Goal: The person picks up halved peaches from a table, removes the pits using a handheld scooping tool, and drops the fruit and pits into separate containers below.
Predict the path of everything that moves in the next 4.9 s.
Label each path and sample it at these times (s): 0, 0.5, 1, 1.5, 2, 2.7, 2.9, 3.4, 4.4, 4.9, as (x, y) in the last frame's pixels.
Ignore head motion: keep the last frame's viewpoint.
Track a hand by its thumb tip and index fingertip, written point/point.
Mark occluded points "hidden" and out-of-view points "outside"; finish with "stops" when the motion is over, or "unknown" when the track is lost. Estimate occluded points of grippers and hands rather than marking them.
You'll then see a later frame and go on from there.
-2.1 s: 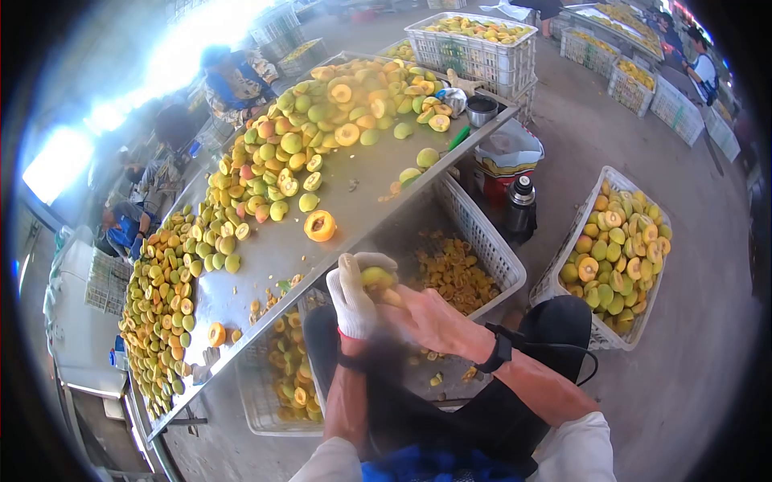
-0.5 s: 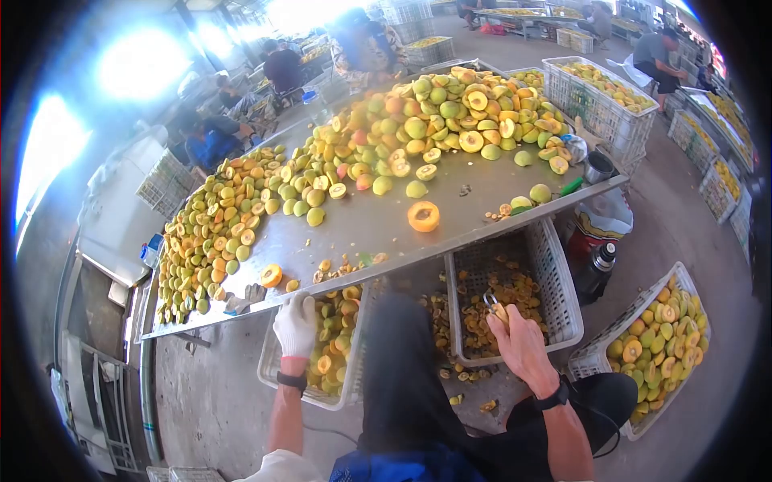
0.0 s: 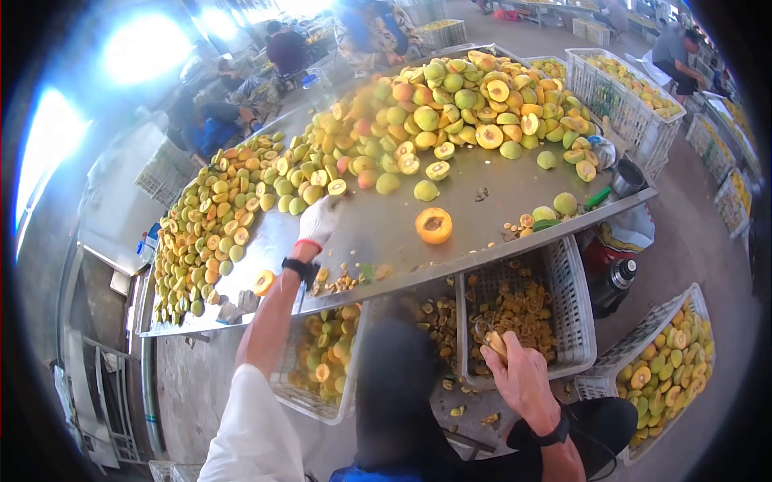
wooden-handled pitting tool: (493, 342) (501, 337) (502, 349) (517, 345) (523, 334) (520, 327) (523, 328) (515, 339) (504, 359) (506, 362)
yellow peach half: hidden (364, 166) (365, 225) (477, 296) (515, 312) (510, 317) (515, 320) (512, 325) (502, 345) (504, 344)
left hand: (342, 211)/(337, 206) (371, 189)/(370, 174) (369, 225)/(364, 220) (460, 261)/(486, 288) (503, 283)/(523, 293) (484, 291)/(520, 298) (493, 292)/(527, 301) (492, 295)/(520, 303) (496, 322)/(513, 333) (492, 317)/(515, 332)
right hand: (486, 350)/(503, 351) (492, 347)/(511, 348) (495, 363)/(514, 361) (506, 361)/(524, 352) (511, 342)/(529, 340) (506, 340)/(521, 332) (513, 340)/(529, 334) (504, 349)/(515, 345) (488, 374)/(492, 369) (490, 370)/(497, 364)

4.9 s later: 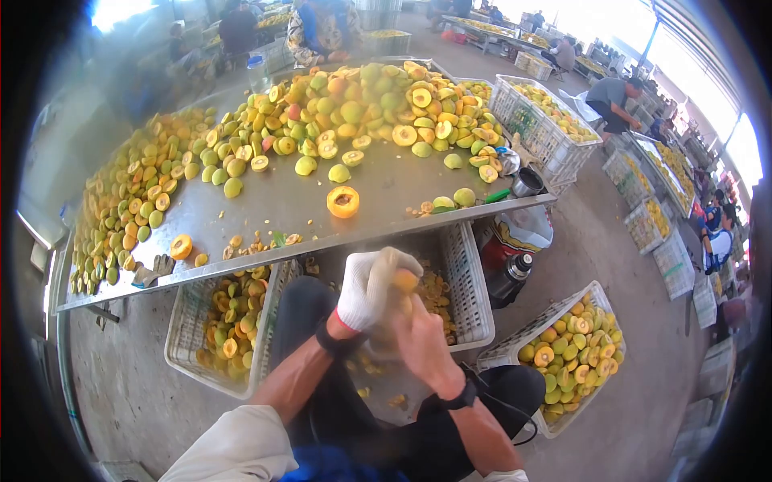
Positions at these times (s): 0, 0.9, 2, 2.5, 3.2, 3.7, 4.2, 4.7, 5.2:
wooden-handled pitting tool: (407, 304) (404, 310) (418, 310) (423, 344) (402, 332) (420, 227) (443, 190) (443, 193) (449, 194)
large orange peach half: (343, 201) (343, 201) (343, 201) (343, 202) (214, 230) (202, 249) stops
left hand: (393, 253)/(413, 273) (402, 248)/(424, 281) (227, 295)/(228, 289) (335, 217)/(331, 192) (222, 248)/(213, 220) (282, 178)/(278, 161) (373, 90)/(367, 75) (401, 84)/(389, 81) (383, 130)/(377, 130)
right hand: (393, 309)/(399, 307) (395, 313)/(407, 341) (415, 325)/(421, 319) (423, 350)/(428, 342) (408, 340)/(412, 332) (423, 241)/(424, 227) (441, 196)/(448, 191) (441, 200)/(448, 194) (448, 201)/(452, 195)

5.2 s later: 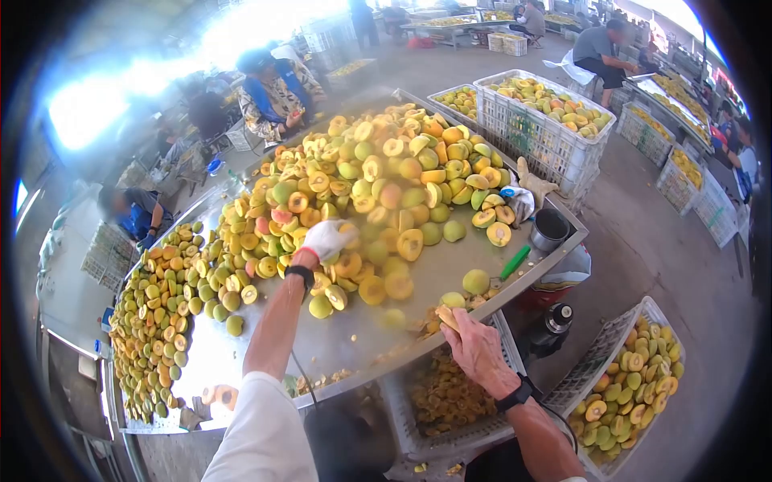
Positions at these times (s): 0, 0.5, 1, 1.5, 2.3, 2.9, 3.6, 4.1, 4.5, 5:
wooden-handled pitting tool: (446, 317) (446, 347) (409, 404) (423, 385) (412, 418) (415, 423) (421, 425) (453, 437) (452, 403) (458, 394)
yellow peach half: hidden (347, 333) (354, 373) (396, 372) (401, 405) (403, 378) hidden hidden hidden hidden
left hand: (355, 233)/(351, 228) (353, 322)/(353, 309) (331, 358)/(371, 347) (360, 348)/(410, 344) (372, 374)/(419, 393) (352, 356)/(412, 354) (262, 441)/(258, 438) (358, 317)/(355, 312) (344, 253)/(347, 241) (355, 266)/(343, 249)
right hand: (446, 328)/(451, 315) (446, 361)/(457, 353) (405, 420)/(419, 408) (415, 398)/(431, 389) (405, 432)/(412, 423) (422, 435)/(428, 459) (420, 434)/(442, 432) (456, 444)/(461, 441) (455, 417)/(468, 411) (459, 408)/(470, 399)

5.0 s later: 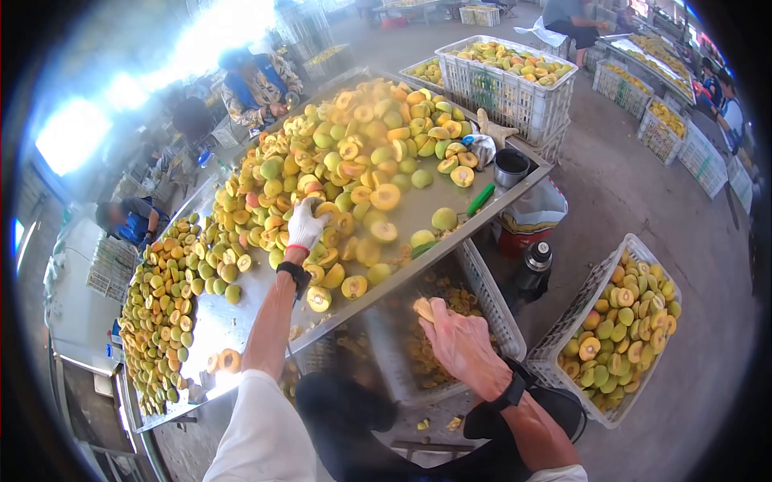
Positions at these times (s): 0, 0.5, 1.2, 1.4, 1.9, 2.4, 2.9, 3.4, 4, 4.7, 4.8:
wooden-handled pitting tool: (425, 310) (393, 300) (398, 299) (393, 308) (395, 327) (398, 321) (435, 350) (406, 352) (394, 343) (376, 312) (377, 308)
yellow peach half: (324, 213) (359, 273) (368, 285) (366, 293) (384, 308) (397, 291) (253, 356) hidden hidden hidden hidden
yellow peach half: hidden hidden hidden hidden hidden hidden hidden hidden (313, 281) (344, 289) (350, 288)
left hand: (330, 215)/(319, 202) (346, 264)/(364, 253) (330, 267)/(374, 258) (317, 273)/(371, 264) (358, 279)/(396, 289) (367, 255)/(411, 271) (225, 336)/(257, 332) (264, 326)/(263, 323) (317, 285)/(307, 271) (329, 273)/(352, 273) (333, 270)/(359, 271)
right hand: (427, 324)/(438, 315) (390, 318)/(399, 301) (390, 310)/(406, 307) (380, 321)/(395, 312) (390, 331)/(411, 358) (397, 335)/(409, 341) (430, 360)/(449, 356) (407, 362)/(421, 356) (396, 354)/(412, 349) (371, 328)/(382, 314) (375, 325)/(386, 313)

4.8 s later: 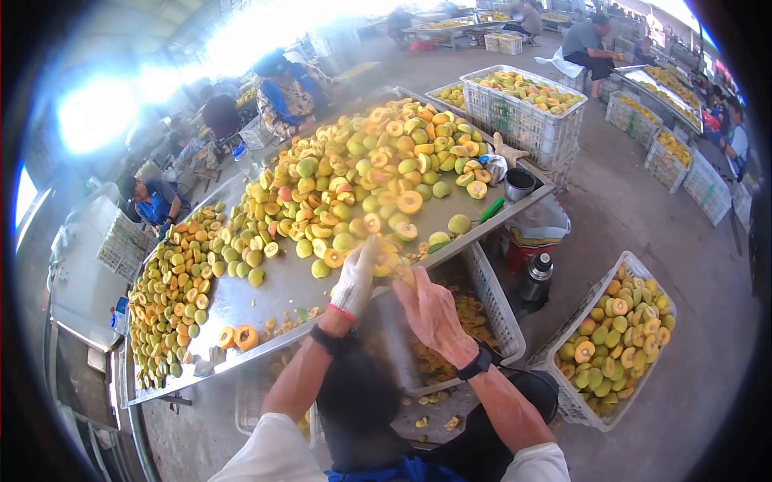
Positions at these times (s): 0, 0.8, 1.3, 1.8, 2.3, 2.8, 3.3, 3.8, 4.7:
wooden-handled pitting tool: (404, 274) (401, 277) (420, 294) (404, 288) (433, 336) (439, 333) (433, 298) (447, 269) (414, 285)
yellow peach half: (382, 258) (391, 255) (419, 272) (407, 254) hidden hidden hidden hidden hidden
yellow peach half: hidden hidden hidden hidden hidden hidden (380, 270) (419, 271) (397, 270)
left hand: (372, 239)/(390, 247) (360, 233)/(396, 236) (401, 245)/(430, 264) (385, 231)/(411, 228) (276, 319)/(277, 319) (360, 254)/(358, 247) (389, 251)/(386, 240) (414, 254)/(418, 250) (360, 243)/(403, 251)
right hand: (401, 287)/(411, 280) (394, 287)/(403, 281) (414, 304)/(415, 312) (405, 300)/(406, 314) (434, 350)/(443, 347) (439, 342)/(449, 340) (432, 307)/(446, 307) (429, 277)/(436, 271) (408, 291)/(425, 289)

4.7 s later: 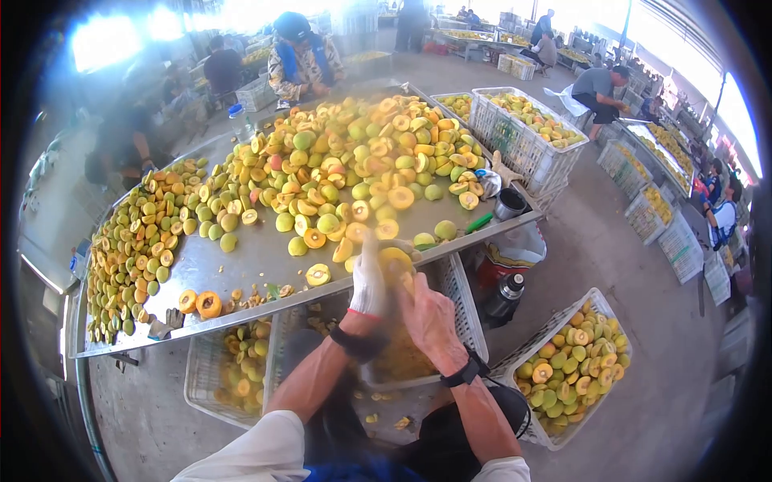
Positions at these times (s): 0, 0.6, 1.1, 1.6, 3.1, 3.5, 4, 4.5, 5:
wooden-handled pitting tool: (407, 282) (404, 285) (405, 300) (429, 291) (449, 277) (449, 274) (437, 270) (425, 271) (413, 281)
yellow peach half: (394, 264) (397, 264) (409, 281) (300, 249) hidden hidden hidden hidden hidden
large yellow peach half: (401, 196) (401, 196) (401, 196) (401, 196) (403, 198) (412, 205) (414, 241) (415, 253) (412, 260)
left hand: (363, 229)/(403, 246) (372, 230)/(410, 248) (402, 246)/(421, 277) (310, 248)/(311, 227) (403, 202)/(398, 189) (413, 209)/(409, 191) (410, 222)/(421, 224) (395, 223)/(420, 229) (393, 238)/(412, 237)
right hand: (400, 286)/(416, 287) (399, 293)/(409, 292) (399, 305)/(405, 330) (427, 300)/(420, 327) (445, 282)/(458, 290) (444, 280)/(458, 288) (432, 278)/(441, 283) (418, 275)/(433, 281) (404, 291)/(414, 289)

